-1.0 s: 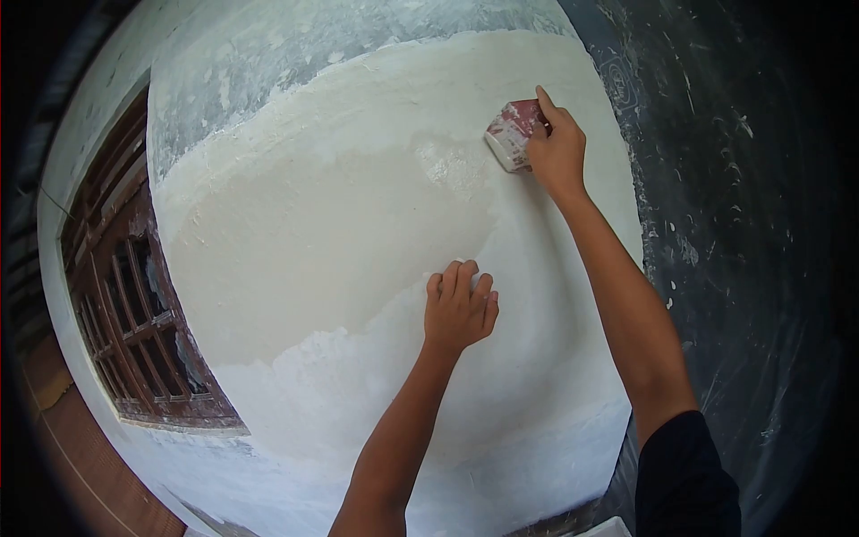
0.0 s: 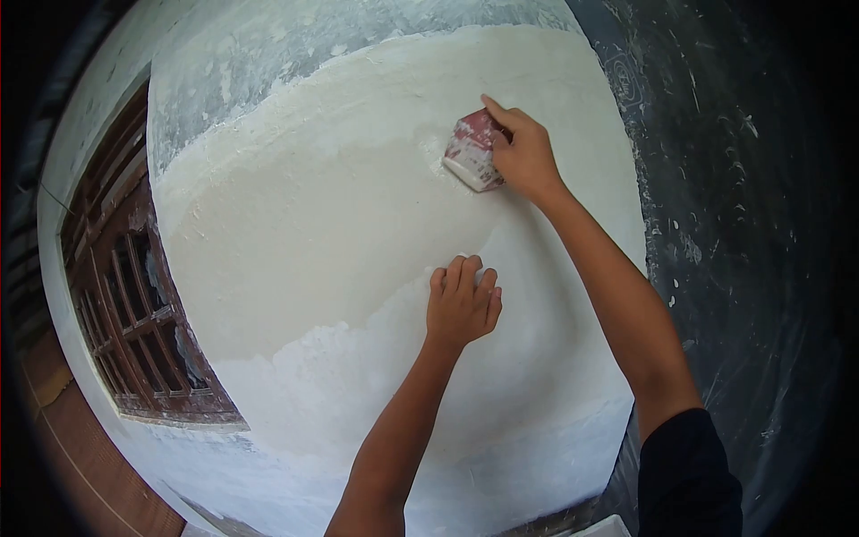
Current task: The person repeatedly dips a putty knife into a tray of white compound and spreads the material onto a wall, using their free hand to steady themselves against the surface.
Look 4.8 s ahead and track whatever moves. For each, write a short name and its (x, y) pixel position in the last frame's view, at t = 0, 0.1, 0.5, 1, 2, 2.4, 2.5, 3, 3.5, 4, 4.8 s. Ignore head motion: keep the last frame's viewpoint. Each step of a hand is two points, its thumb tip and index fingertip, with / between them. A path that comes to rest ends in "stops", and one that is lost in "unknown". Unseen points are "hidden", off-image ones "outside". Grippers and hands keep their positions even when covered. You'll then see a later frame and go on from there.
paint-stained red wide brush: (475, 149) (498, 139) (524, 134) (499, 132) (523, 142) (482, 167) (528, 152) (484, 162) (476, 138) (529, 136) (562, 244)
right hand: (507, 136)/(496, 98) (525, 130)/(520, 93) (538, 134)/(537, 97) (525, 126)/(519, 89) (538, 148)/(549, 115) (524, 152)/(525, 116) (541, 153)/(549, 117) (521, 149)/(518, 111) (507, 135)/(501, 97) (540, 142)/(547, 104) (584, 235)/(587, 206)

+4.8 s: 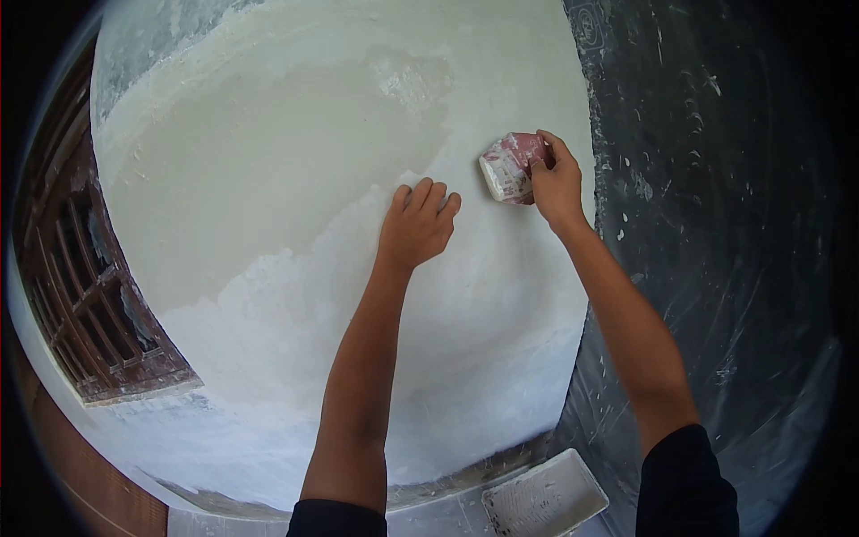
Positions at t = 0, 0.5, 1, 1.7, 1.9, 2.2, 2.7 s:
paint-stained red wide brush: (511, 166) (533, 302) (545, 426) (563, 482) stops
left hand: (445, 212)/(448, 200) (495, 349)/(495, 343) (486, 460)/(476, 460) (493, 509)/(485, 495) (495, 513)/(478, 502) (498, 518)/(478, 509) (499, 519)/(480, 516)
right hand: (535, 159)/(538, 133) (549, 293)/(550, 273) (555, 418)/(554, 404) (571, 478)/(571, 470) stops

